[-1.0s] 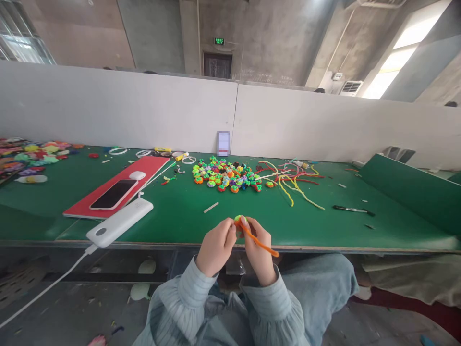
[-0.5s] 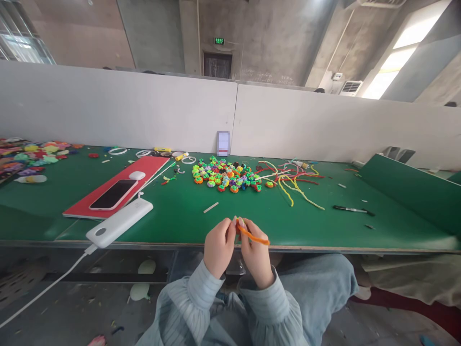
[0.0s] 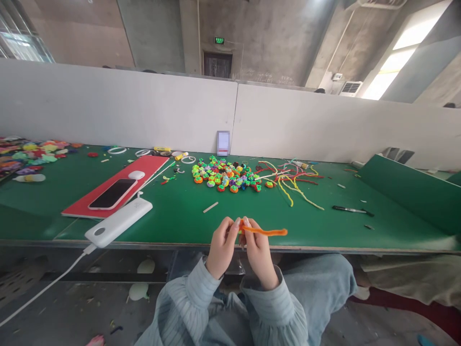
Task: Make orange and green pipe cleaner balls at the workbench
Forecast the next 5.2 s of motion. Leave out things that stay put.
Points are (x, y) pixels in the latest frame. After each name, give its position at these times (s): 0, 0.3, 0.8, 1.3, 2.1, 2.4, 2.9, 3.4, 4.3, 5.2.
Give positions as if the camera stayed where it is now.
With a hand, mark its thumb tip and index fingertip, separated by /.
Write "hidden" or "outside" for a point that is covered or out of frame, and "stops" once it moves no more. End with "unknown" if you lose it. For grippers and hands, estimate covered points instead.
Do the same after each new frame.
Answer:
right hand: (244, 223)/(239, 231) (245, 220)/(239, 228) (245, 224)/(241, 238) (250, 224)/(245, 240) (253, 224)/(241, 235) (251, 221)/(241, 231) (245, 223)/(245, 243) (249, 223)/(241, 238) stops

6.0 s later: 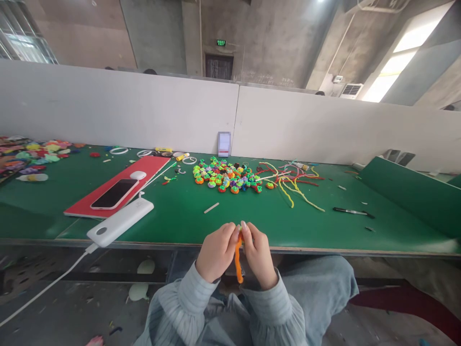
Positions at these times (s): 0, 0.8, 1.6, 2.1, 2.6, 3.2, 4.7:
left hand: (237, 231)/(237, 242) (237, 232)/(231, 246) (251, 258)/(260, 256) (242, 254)/(238, 261) (242, 245)/(234, 263) (237, 234)/(228, 258) (236, 234)/(231, 253)
right hand: (242, 225)/(245, 242) (242, 226)/(243, 244) (245, 223)/(247, 242) (248, 221)/(244, 239) (254, 221)/(234, 229) (257, 229)/(238, 222) (253, 231)/(235, 224)

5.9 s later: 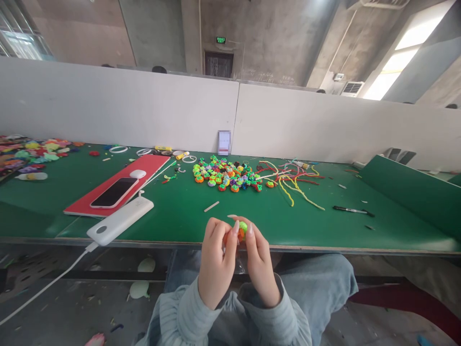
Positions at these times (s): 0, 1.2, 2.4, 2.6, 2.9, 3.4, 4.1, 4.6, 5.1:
left hand: (235, 230)/(233, 245) (242, 231)/(246, 235) (243, 234)/(247, 223) (242, 234)/(244, 227) (240, 231)/(244, 223) (238, 228)/(238, 226) (240, 240)/(243, 223) (243, 243)/(243, 227) (250, 251)/(243, 223)
right hand: (248, 227)/(233, 218) (253, 222)/(236, 219) (261, 217)/(234, 223) (259, 219)/(230, 223) (257, 219)/(230, 225) (260, 220)/(231, 221) (255, 221)/(225, 228) (243, 233)/(230, 242) (253, 228)/(243, 246)

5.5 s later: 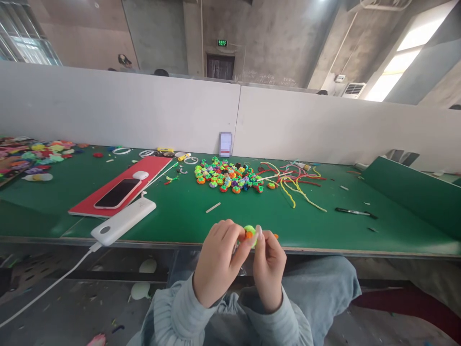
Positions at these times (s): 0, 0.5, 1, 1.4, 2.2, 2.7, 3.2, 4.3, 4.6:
left hand: (249, 240)/(244, 247) (243, 233)/(246, 247) (242, 233)/(241, 249) (243, 233)/(241, 250) (239, 235)/(230, 241) (250, 239)/(240, 238) (249, 236)/(241, 239) (245, 234)/(243, 241) (245, 234)/(245, 244)
right hand: (256, 234)/(250, 246) (259, 233)/(254, 247) (251, 237)/(247, 234) (251, 236)/(246, 244) (253, 235)/(248, 244) (253, 238)/(244, 242) (251, 233)/(251, 251) stops

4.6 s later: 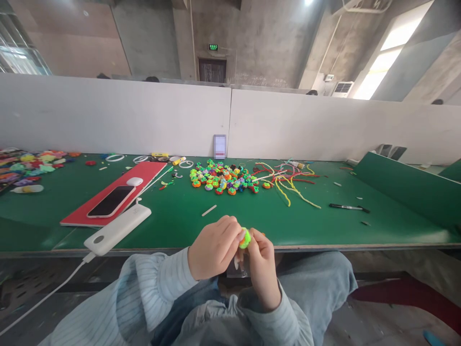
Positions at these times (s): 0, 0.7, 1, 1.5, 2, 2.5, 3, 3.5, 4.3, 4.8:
orange and green pipe cleaner ball: (244, 238) (248, 239) (245, 236) (235, 222) (232, 216) (231, 218) (231, 217) (237, 220) (233, 223) (238, 218)
left hand: (238, 235)/(239, 245) (227, 229)/(224, 247) (230, 231)/(232, 240) (232, 217)/(231, 218) (230, 214)/(230, 218) (232, 218)/(231, 224) (232, 217)/(232, 223) (233, 215)/(233, 227) (232, 215)/(229, 226) (238, 223)/(235, 227)
right hand: (244, 232)/(247, 251) (248, 230)/(250, 255) (244, 233)/(241, 247) (241, 218)/(234, 222) (235, 214)/(229, 219) (235, 216)/(231, 223) (234, 217)/(230, 222) (241, 215)/(234, 225) (238, 217)/(230, 227) (243, 218)/(236, 222)

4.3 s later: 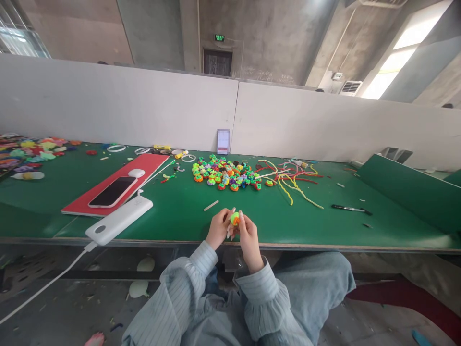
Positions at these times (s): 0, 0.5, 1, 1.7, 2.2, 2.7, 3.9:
left hand: (235, 211)/(231, 222) (241, 219)/(237, 223) (237, 218)/(230, 218) (237, 217)/(230, 217) (234, 215)/(229, 218) (233, 214)/(229, 217) (229, 209)/(229, 214)
right hand: (241, 214)/(232, 223) (246, 214)/(238, 218) (250, 213)/(236, 211) (247, 213)/(234, 211) (247, 213)/(232, 211) (245, 214)/(231, 212) (232, 219)/(229, 216)

